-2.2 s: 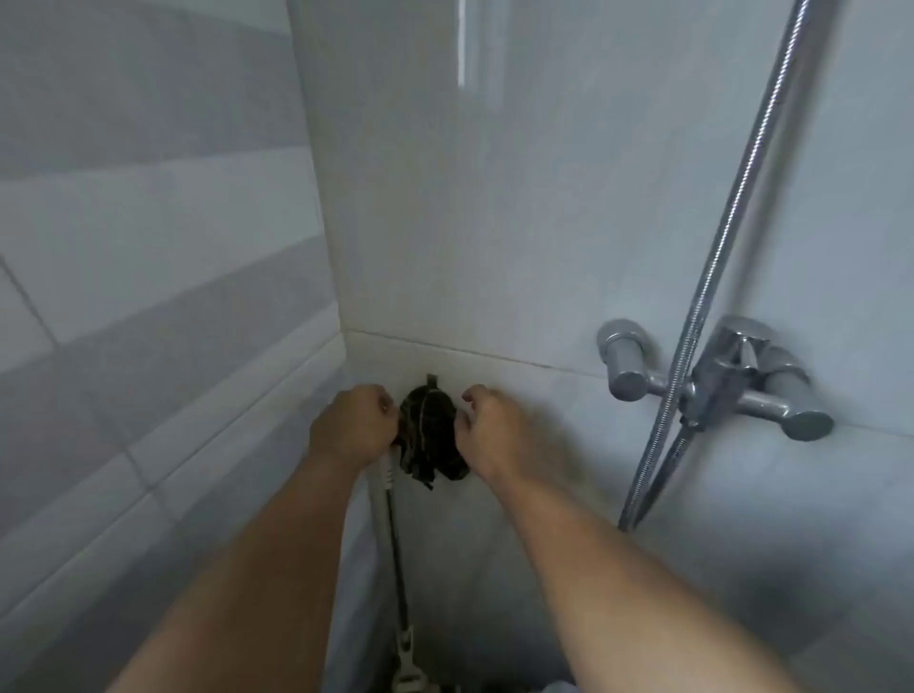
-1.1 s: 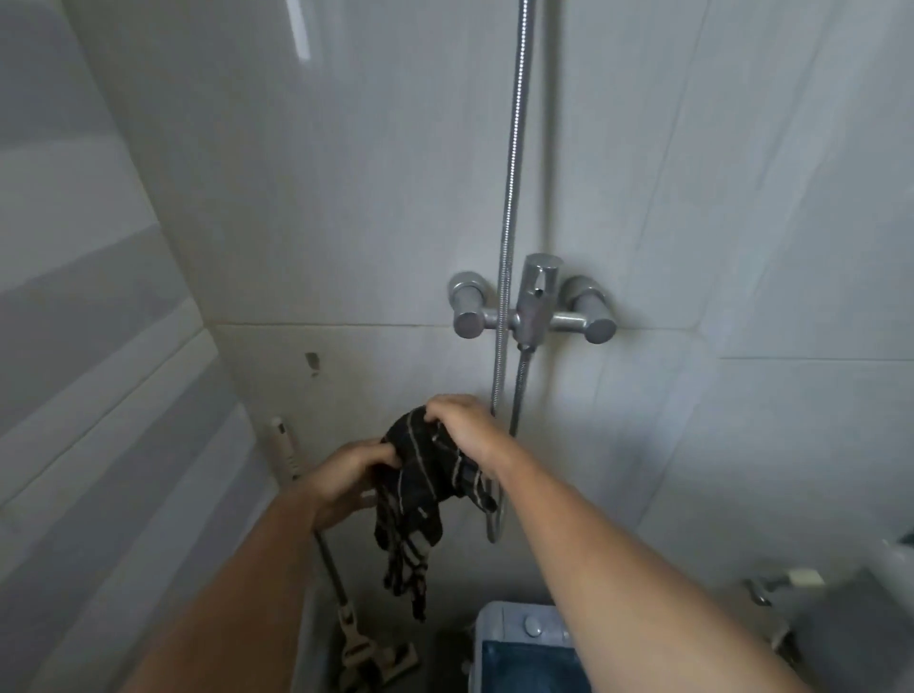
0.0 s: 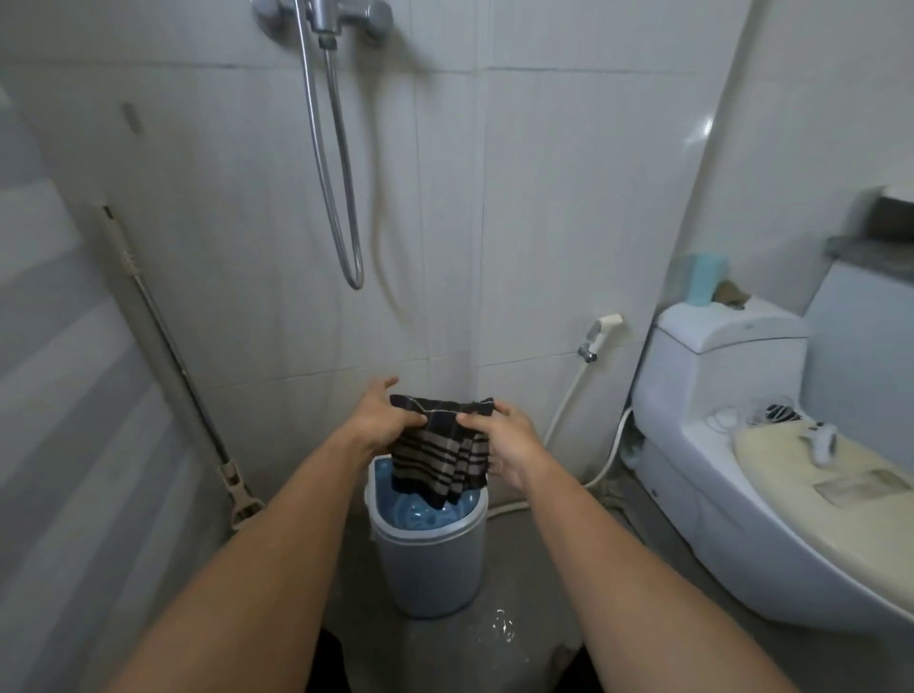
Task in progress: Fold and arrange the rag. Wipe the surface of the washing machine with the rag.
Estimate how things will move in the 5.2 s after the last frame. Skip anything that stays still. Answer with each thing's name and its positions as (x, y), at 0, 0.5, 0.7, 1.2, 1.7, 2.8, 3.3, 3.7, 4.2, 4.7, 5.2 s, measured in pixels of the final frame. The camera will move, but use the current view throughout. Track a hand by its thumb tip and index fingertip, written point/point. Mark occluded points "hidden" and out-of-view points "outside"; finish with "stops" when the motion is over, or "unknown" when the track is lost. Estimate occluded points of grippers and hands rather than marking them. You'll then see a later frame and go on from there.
dark plaid rag: (440, 450) (436, 436) (449, 426) (452, 428) (430, 419) (405, 458) (382, 438) (382, 436) (373, 446) (369, 446) (369, 436)
left hand: (427, 420)/(400, 384) (408, 415)/(408, 404) (414, 393)/(412, 394) (436, 417)/(441, 410) (416, 382)/(426, 398) (401, 423)/(401, 430) (356, 472)/(356, 480) (366, 483)/(368, 490) (365, 497)/(368, 488) stops
right hand: (454, 418)/(477, 408) (451, 420)/(457, 415) (451, 401)/(450, 401) (463, 400)/(464, 384) (445, 427)/(429, 407) (402, 463)/(404, 435) (382, 439)/(377, 422) (378, 444)/(387, 432) (376, 457)/(376, 444) (375, 454)/(373, 443) (371, 442)/(372, 435)

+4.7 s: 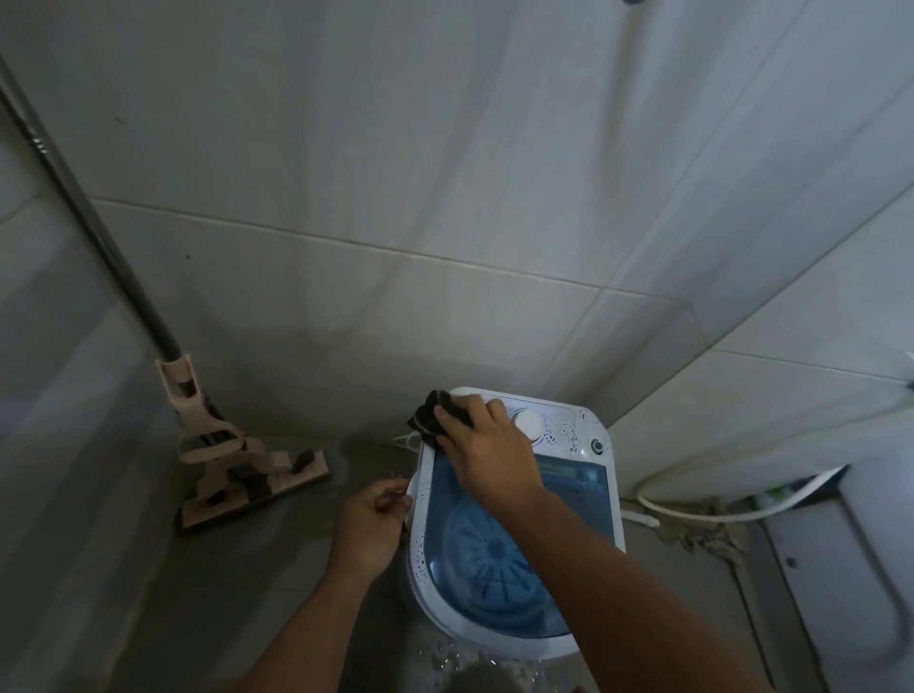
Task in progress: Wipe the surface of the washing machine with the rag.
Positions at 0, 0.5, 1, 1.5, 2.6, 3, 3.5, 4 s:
dark plaid rag: (437, 414) (439, 392) (447, 411) (439, 390) (495, 391) (530, 404) (498, 449) (579, 432)
right hand: (444, 437)/(444, 410) (441, 408)/(444, 389) (453, 409)/(461, 383) (445, 388)/(449, 363) (494, 408)/(505, 378) (520, 399)/(516, 372) (488, 449)/(479, 421) (578, 445)/(589, 413)

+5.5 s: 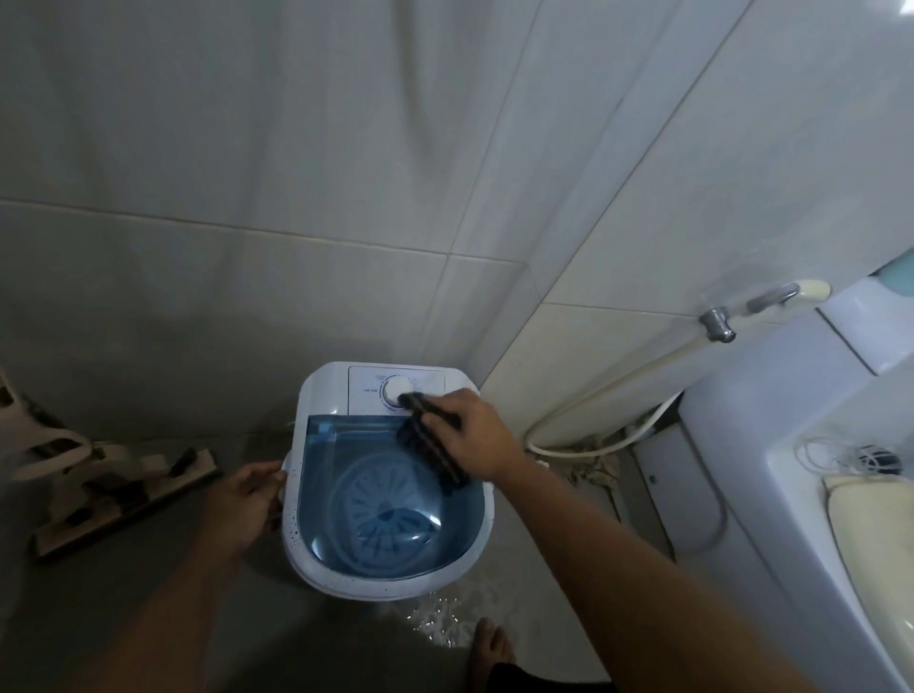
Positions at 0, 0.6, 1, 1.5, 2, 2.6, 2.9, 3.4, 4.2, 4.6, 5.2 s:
dark plaid rag: (431, 433) (452, 391) (463, 393) (461, 393) (458, 381) (477, 421) (481, 447) (481, 438) (484, 484) (480, 546) (486, 517)
right hand: (427, 416)/(421, 397) (449, 401)/(457, 378) (458, 393)/(461, 369) (464, 389)/(472, 376) (457, 385)/(465, 369) (482, 414)/(489, 403) (486, 436)/(492, 422) (485, 430)/(495, 414) (489, 462)/(493, 450) (482, 541)/(497, 513) (485, 516)/(497, 490)

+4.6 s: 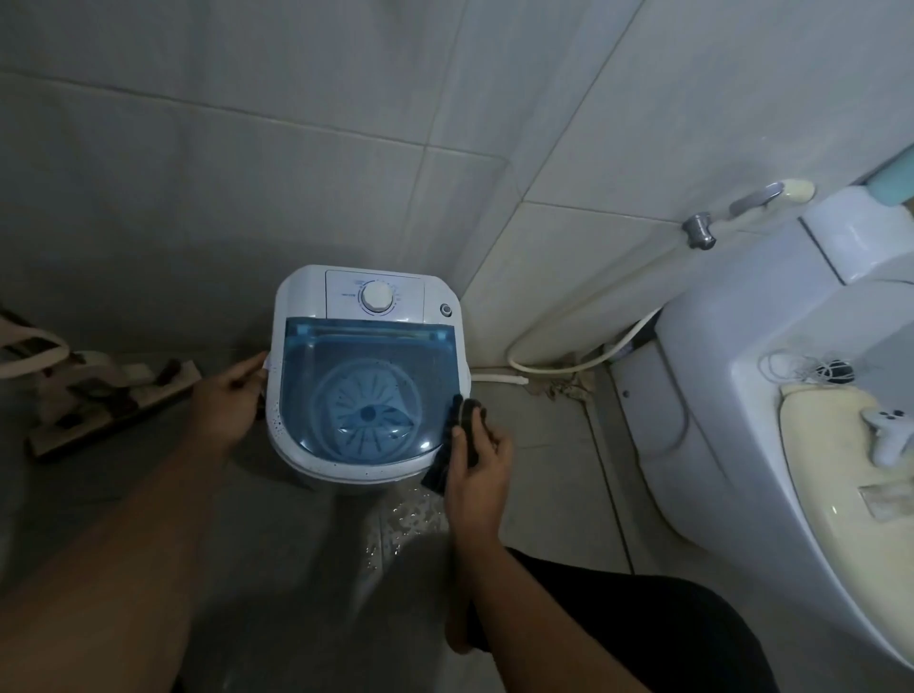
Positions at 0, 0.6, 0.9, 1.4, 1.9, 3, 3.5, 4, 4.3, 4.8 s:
dark plaid rag: (456, 437) (462, 412) (436, 453) (289, 426) (279, 435) (278, 378) (273, 304) (273, 430) (305, 315) (343, 390)
right hand: (457, 433)/(472, 410) (461, 411)/(473, 390) (422, 467)/(432, 433) (290, 458)/(289, 418) (286, 467)/(279, 431) (279, 408)/(274, 380) (272, 327)/(274, 303) (281, 448)/(264, 424) (299, 319)/(301, 299) (343, 393)/(336, 365)

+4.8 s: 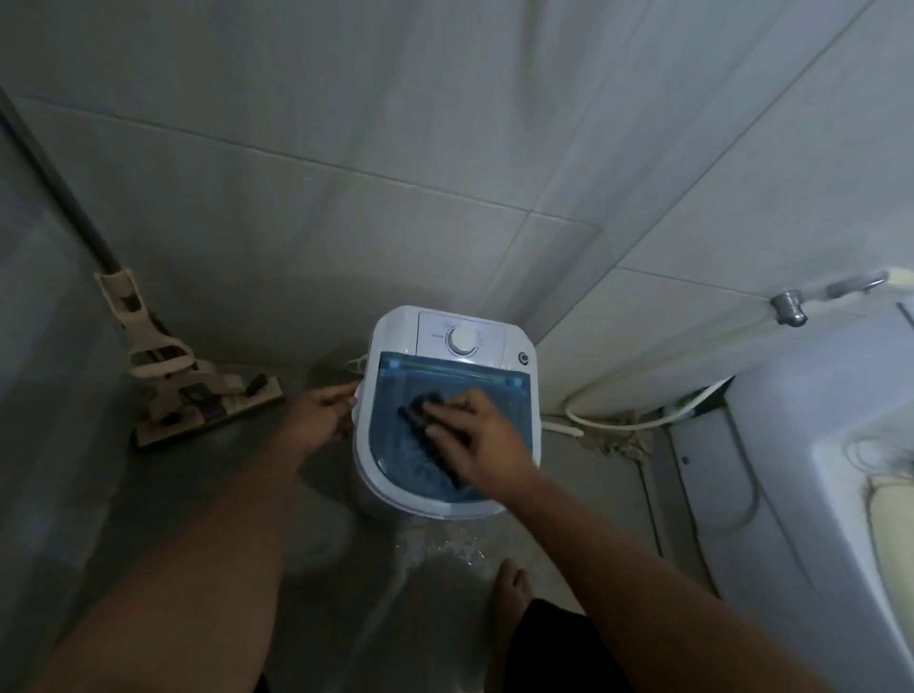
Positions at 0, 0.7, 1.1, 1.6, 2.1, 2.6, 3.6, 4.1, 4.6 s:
dark plaid rag: (433, 426) (391, 418) (527, 426) (483, 398) (493, 363) (416, 313) (506, 476) (403, 492) (413, 388)
right hand: (434, 429)/(427, 400) (395, 439)/(391, 412) (514, 441)/(521, 420) (483, 394)/(489, 372) (484, 374)/(489, 358) (411, 302)/(414, 286) (513, 469)/(514, 442) (390, 524)/(395, 488) (404, 407)/(410, 377)

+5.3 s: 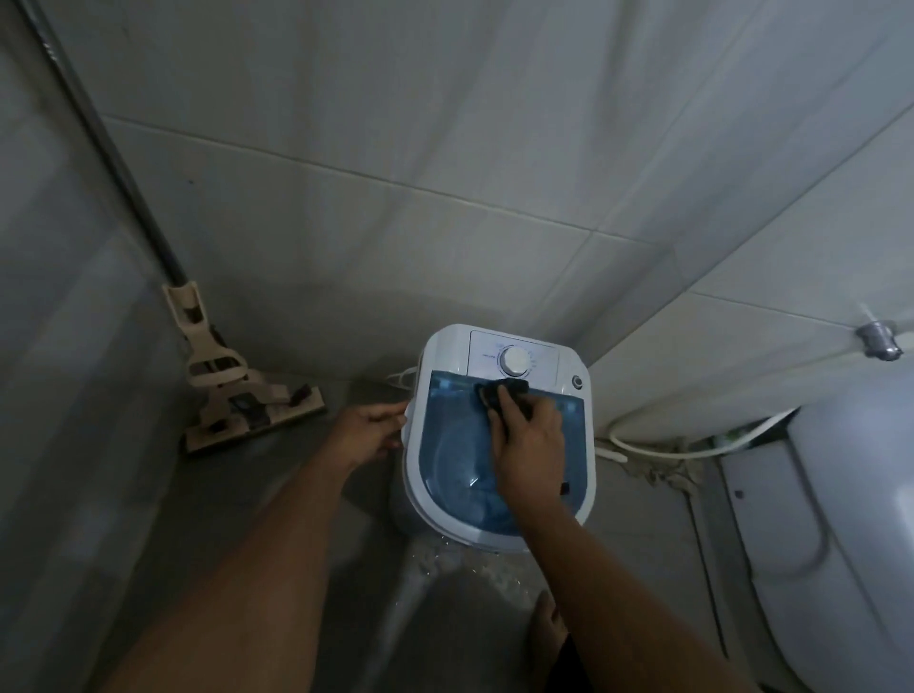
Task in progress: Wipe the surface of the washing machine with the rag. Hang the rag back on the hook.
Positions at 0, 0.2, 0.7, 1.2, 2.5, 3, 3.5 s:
dark plaid rag: (504, 396) (452, 380) (418, 455) (438, 540) hidden hidden hidden
right hand: (494, 416)/(505, 391) (444, 397)/(454, 375) (418, 479)/(417, 451) (447, 575)/(432, 546) unknown

